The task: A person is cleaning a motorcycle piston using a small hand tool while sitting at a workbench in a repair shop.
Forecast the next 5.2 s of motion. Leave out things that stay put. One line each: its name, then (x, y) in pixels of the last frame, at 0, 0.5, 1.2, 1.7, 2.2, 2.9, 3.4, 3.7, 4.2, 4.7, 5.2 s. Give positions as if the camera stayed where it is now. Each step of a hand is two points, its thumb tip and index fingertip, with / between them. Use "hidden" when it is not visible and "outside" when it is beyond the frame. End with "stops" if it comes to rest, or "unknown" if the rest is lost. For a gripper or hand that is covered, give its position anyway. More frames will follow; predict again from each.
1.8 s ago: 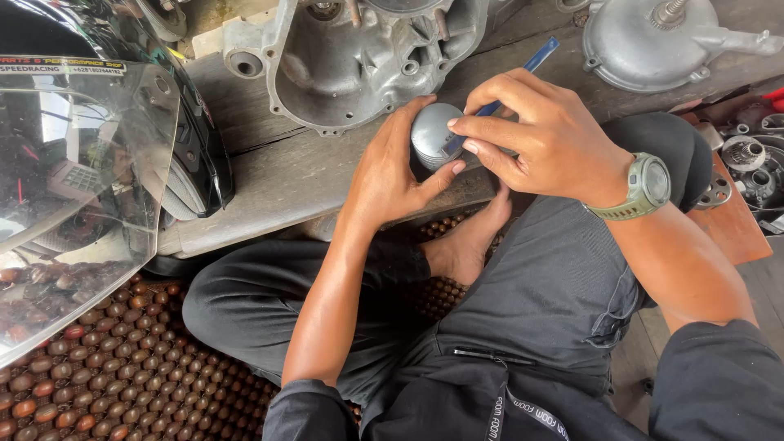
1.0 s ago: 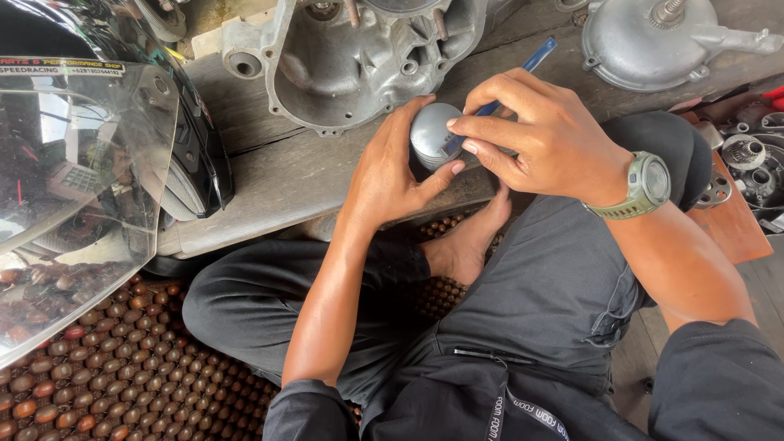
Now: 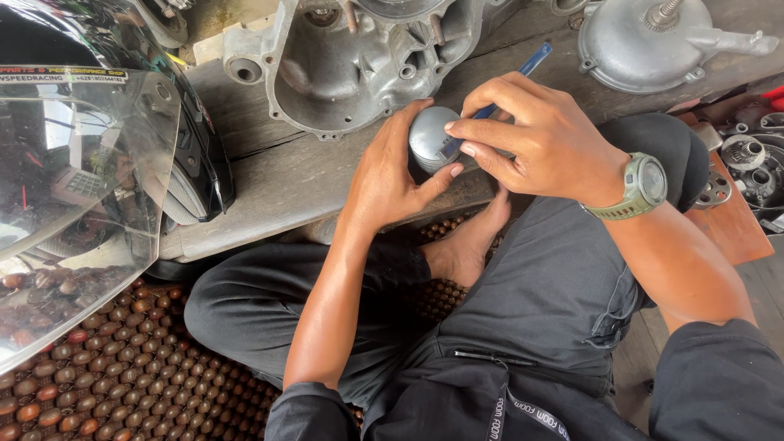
blue hacksaw blade scraper: (496, 99) (496, 100) (497, 100) (500, 99) (498, 98) (491, 104) (497, 95) (503, 90) (482, 111) (500, 93) (489, 104)
right hand: (466, 138)/(452, 129) (465, 137)/(451, 128) (465, 138)/(450, 128) (458, 140)/(454, 134) (460, 137)/(455, 128) (455, 146)/(447, 139) (461, 136)/(451, 121) (466, 131)/(453, 118) (453, 152)/(442, 144) (464, 130)/(452, 119) (455, 150)/(443, 137)

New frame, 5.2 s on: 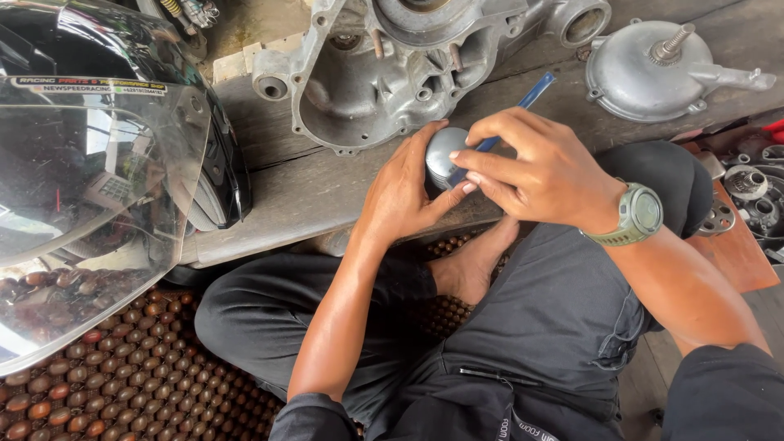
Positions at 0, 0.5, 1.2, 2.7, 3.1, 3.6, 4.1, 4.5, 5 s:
blue hacksaw blade scraper: (501, 127) (511, 120) (506, 125) (507, 124) (496, 131) (509, 117) (508, 117) (515, 111) (502, 125)
right hand: (467, 170)/(456, 157) (475, 154)/(464, 143) (468, 165)/(460, 149) (470, 161)/(461, 149) (465, 167)/(454, 159) (469, 156)/(464, 142) (469, 157)/(461, 140) (476, 148)/(467, 131) (461, 172)/(455, 151)

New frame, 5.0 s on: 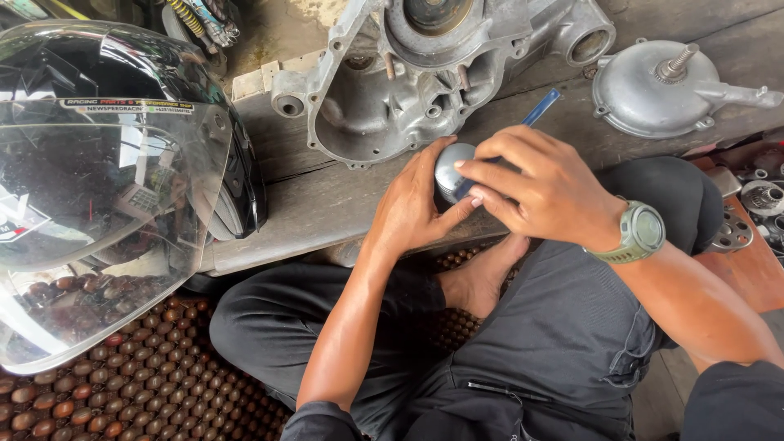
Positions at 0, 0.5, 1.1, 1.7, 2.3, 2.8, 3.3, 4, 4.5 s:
blue hacksaw blade scraper: (507, 142) (520, 132) (517, 135) (510, 141) (513, 139) (524, 125) (511, 140) (502, 145) (511, 141)
right hand: (468, 187)/(462, 167) (480, 170)/(481, 158) (477, 176)/(479, 160) (474, 183)/(473, 171) (474, 186)/(474, 172) (485, 170)/(481, 161) (475, 187)/(466, 177) (472, 187)/(464, 179) (477, 181)/(470, 176)

